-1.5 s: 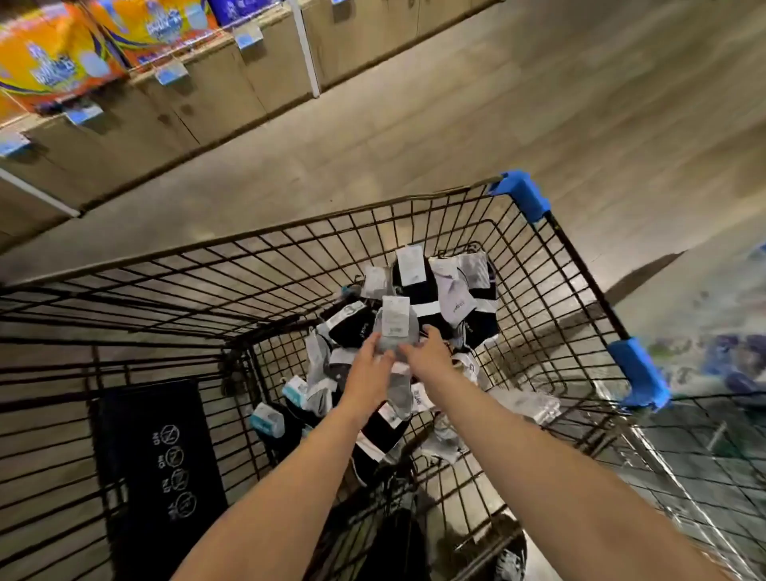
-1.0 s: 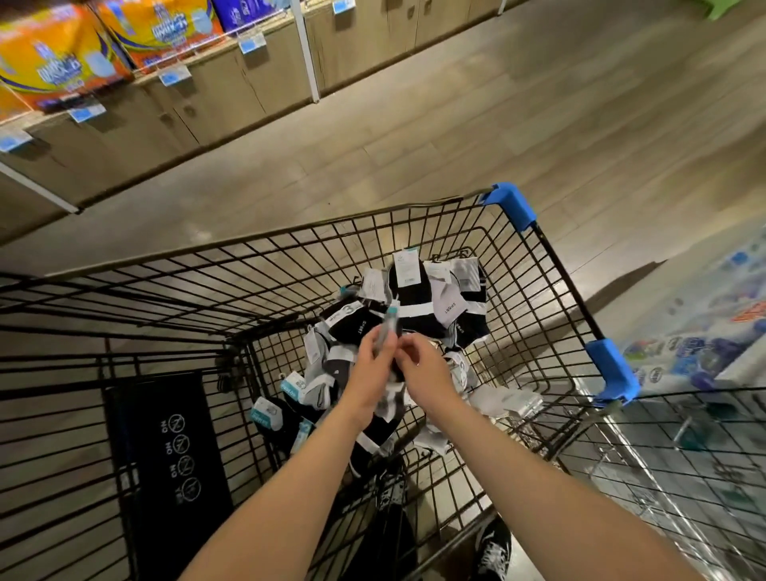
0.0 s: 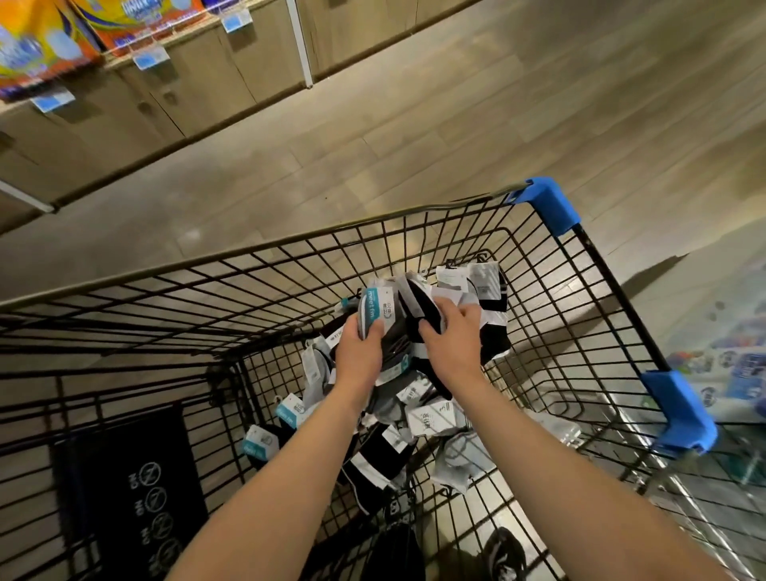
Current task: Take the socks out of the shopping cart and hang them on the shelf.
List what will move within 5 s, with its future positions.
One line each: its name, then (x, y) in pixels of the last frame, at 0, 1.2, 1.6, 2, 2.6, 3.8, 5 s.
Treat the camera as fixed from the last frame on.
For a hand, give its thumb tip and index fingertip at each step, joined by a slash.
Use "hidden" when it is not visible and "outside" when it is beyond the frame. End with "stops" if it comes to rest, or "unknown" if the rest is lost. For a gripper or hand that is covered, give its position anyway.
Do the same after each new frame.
dark gray sock pack with teal label: (387, 338) outside hidden hidden hidden hidden hidden
gray and black sock pack with teal label: (420, 314) outside hidden hidden hidden hidden hidden
left hand: (381, 319)/(380, 309) outside unknown
right hand: (421, 322)/(431, 302) outside unknown

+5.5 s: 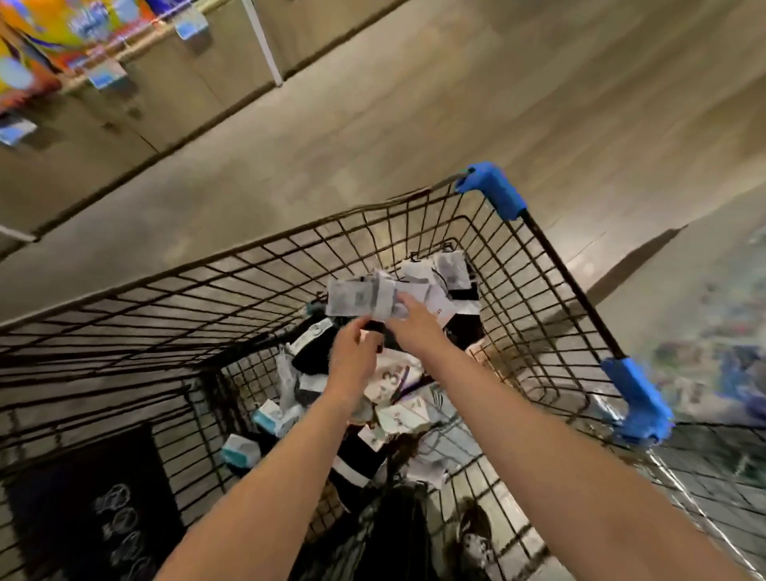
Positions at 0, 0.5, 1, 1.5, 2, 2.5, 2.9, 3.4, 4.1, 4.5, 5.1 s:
white sock pack: (365, 297) (362, 306) (359, 376) (316, 432) (348, 384) (386, 341) (386, 341) (386, 317) outside hidden hidden
gray sock pack: hidden hidden (417, 294) (417, 294) (417, 294) (420, 288) (411, 303) (430, 346) outside hidden hidden
left hand: (372, 333)/(379, 318) (360, 337)/(363, 324) (355, 362)/(351, 354) (309, 423)/(284, 400) (336, 361)/(325, 351) (374, 314)/(366, 307) (374, 317)/(363, 309) (389, 329)/(382, 314) outside unknown
right hand: (384, 320)/(390, 299) (380, 332)/(385, 303) (381, 362)/(377, 348) (395, 390)/(388, 379) (403, 340)/(408, 322) (412, 298)/(430, 277) (408, 308)/(415, 289) (413, 324)/(428, 311) outside unknown

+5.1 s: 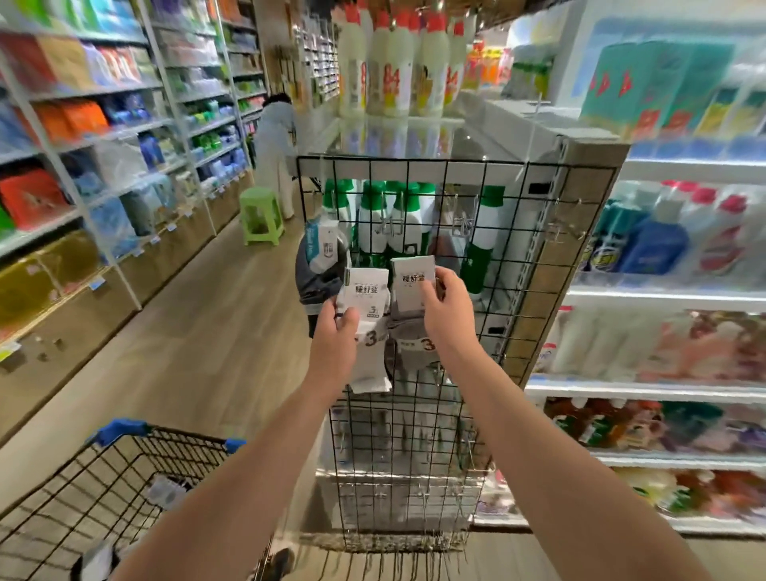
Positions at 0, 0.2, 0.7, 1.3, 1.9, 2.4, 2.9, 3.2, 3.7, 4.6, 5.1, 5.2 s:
white sock pack: (366, 328) (357, 311) (369, 313) (386, 299) (391, 287) (388, 285) stops
gray sock pack: (413, 309) (402, 280) (397, 270) hidden hidden hidden hidden hidden hidden hidden hidden hidden
left hand: (356, 307)/(350, 299) (338, 288)/(344, 283) (356, 287)/(361, 281) (371, 269)/(364, 257) (377, 264)/(376, 266) (366, 286)/(358, 271) (243, 492)/(249, 493) outside outside outside outside outside
right hand: (424, 278)/(426, 268) (417, 250)/(423, 237) (403, 252)/(406, 243) (401, 262)/(407, 250) (408, 260)/(416, 248) (403, 291)/(418, 273) (251, 471)/(244, 471) (146, 562)/(133, 568) outside outside outside outside

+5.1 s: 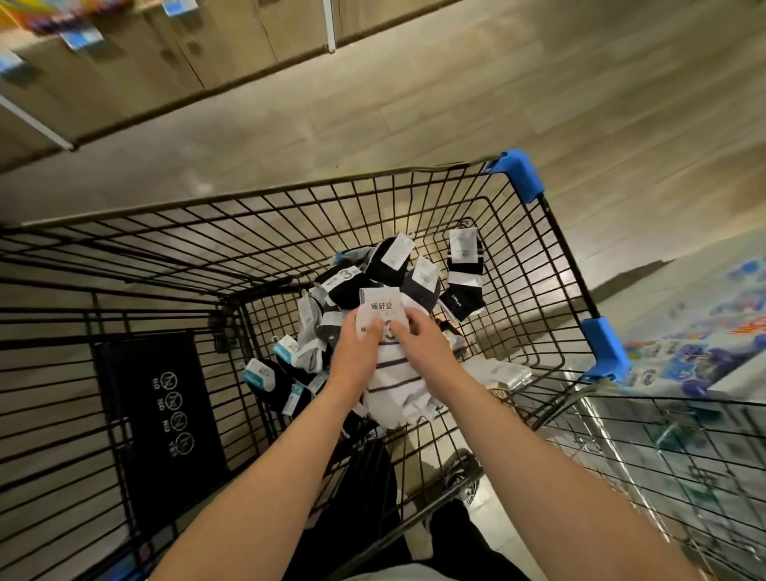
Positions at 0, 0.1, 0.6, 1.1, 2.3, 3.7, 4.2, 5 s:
white striped sock pack: (389, 357) (381, 360) (345, 333) (365, 343) (395, 306) outside outside hidden
gray-brown and black sock pack: (347, 285) (347, 285) (354, 284) (357, 294) (439, 331) outside outside hidden
left hand: (376, 316)/(371, 306) (369, 321)/(361, 310) (331, 313)/(324, 309) (355, 327)/(348, 322) (392, 298)/(387, 287) outside unknown
right hand: (392, 321)/(389, 311) (383, 326)/(379, 314) (355, 283)/(372, 268) (389, 325)/(387, 317) (440, 320)/(446, 293) outside unknown

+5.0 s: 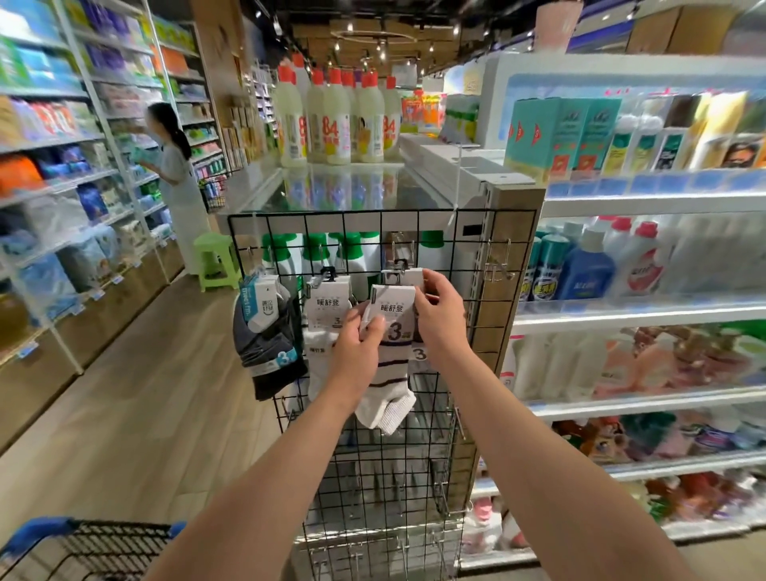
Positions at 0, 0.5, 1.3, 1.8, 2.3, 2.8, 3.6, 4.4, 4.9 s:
white striped sock pack: (389, 357) (398, 361) (401, 344) (405, 334) (400, 341) stops
gray-brown and black sock pack: (414, 314) (406, 284) hidden hidden hidden hidden hidden hidden hidden
left hand: (382, 313)/(382, 308) (394, 319)/(399, 312) (387, 306)/(371, 294) (384, 334)/(378, 324) (231, 555)/(246, 542) outside outside outside outside
right hand: (415, 287)/(417, 271) (426, 316)/(421, 316) (414, 305)/(410, 297) (417, 339)/(430, 333) (256, 527)/(242, 531) outside outside outside outside

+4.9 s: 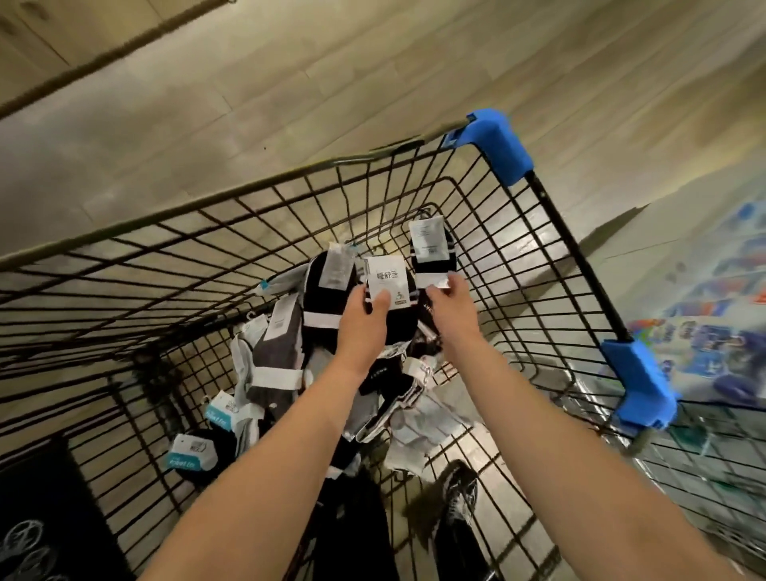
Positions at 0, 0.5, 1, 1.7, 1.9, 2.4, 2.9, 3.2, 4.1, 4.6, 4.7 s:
black sock pack: (393, 311) (393, 304) (384, 314) (630, 430) outside outside hidden hidden hidden hidden hidden
light gray and black sock pack: (432, 258) (412, 261) (412, 284) (705, 456) outside outside hidden hidden hidden hidden hidden
left hand: (385, 291)/(382, 284) (384, 273)/(384, 271) (384, 292)/(369, 279) (671, 435)/(600, 386) outside unknown
right hand: (422, 283)/(440, 273) (415, 272)/(416, 271) (408, 315)/(404, 301) outside/(752, 428) outside unknown

